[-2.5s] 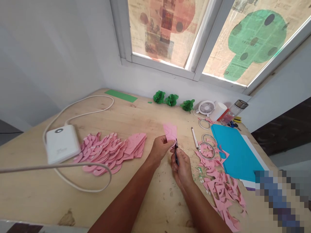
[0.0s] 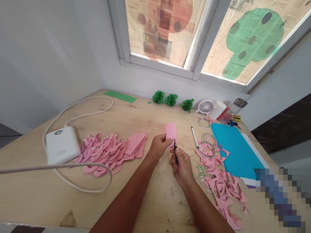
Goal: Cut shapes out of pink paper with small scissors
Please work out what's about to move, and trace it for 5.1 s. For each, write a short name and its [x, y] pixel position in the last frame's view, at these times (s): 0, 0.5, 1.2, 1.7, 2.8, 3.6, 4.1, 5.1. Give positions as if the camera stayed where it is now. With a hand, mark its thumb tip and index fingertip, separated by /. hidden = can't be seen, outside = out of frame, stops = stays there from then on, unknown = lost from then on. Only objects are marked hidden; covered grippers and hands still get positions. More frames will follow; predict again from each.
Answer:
small dark scissors: [175, 152] [175, 153] [175, 153] [175, 153] [175, 153] [175, 153] [175, 151] [183, 146]
right hand: [177, 149]/[172, 153] [177, 149]/[171, 153] [176, 149]/[172, 153] [176, 149]/[172, 153] [176, 149]/[171, 153] [176, 149]/[171, 153] [177, 149]/[172, 152] [183, 147]/[178, 147]

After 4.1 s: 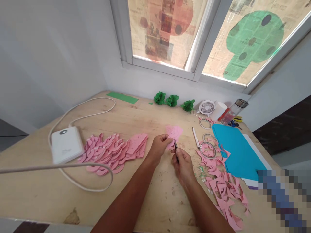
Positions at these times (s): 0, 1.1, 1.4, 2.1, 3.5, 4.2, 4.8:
pink paper piece: [173, 135] [174, 134] [176, 136] [175, 139] [182, 146] stops
small dark scissors: [176, 151] [184, 146] [187, 147] [189, 145] [195, 145] [193, 145] [193, 149]
left hand: [174, 139]/[171, 144] [178, 140]/[177, 140] [182, 143]/[181, 144] [177, 140]/[175, 142] [189, 157]/[188, 149] [186, 151]/[185, 146] [183, 148]/[182, 150]
right hand: [178, 149]/[173, 152] [184, 146]/[180, 147] [182, 148]/[181, 147] [183, 147]/[183, 149] [189, 147]/[188, 146] stops

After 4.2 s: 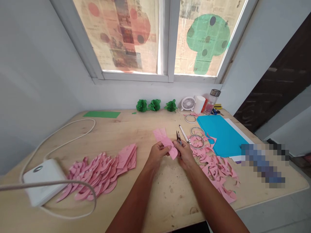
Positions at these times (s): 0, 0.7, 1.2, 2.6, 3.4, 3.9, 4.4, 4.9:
pink paper piece: [166, 142] [167, 142] [162, 138] [157, 141] stops
small dark scissors: [179, 140] [179, 144] [174, 146] [169, 154] [168, 153] stops
left hand: [173, 148]/[172, 144] [169, 146]/[169, 148] [162, 140]/[162, 142] [156, 139]/[154, 134] [157, 142]/[156, 132] stops
right hand: [173, 143]/[174, 144] [174, 144]/[174, 144] [171, 142]/[170, 149] [167, 148]/[168, 159] [166, 149]/[171, 161] [166, 150]/[165, 158] stops

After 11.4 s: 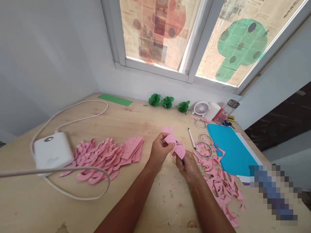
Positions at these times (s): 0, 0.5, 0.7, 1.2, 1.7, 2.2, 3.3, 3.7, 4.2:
left hand: [176, 144]/[172, 138] [176, 144]/[172, 138] [175, 143]/[171, 138] [175, 140]/[175, 142] [175, 142]/[176, 142] [176, 142]/[176, 143] [174, 141]/[172, 146] stops

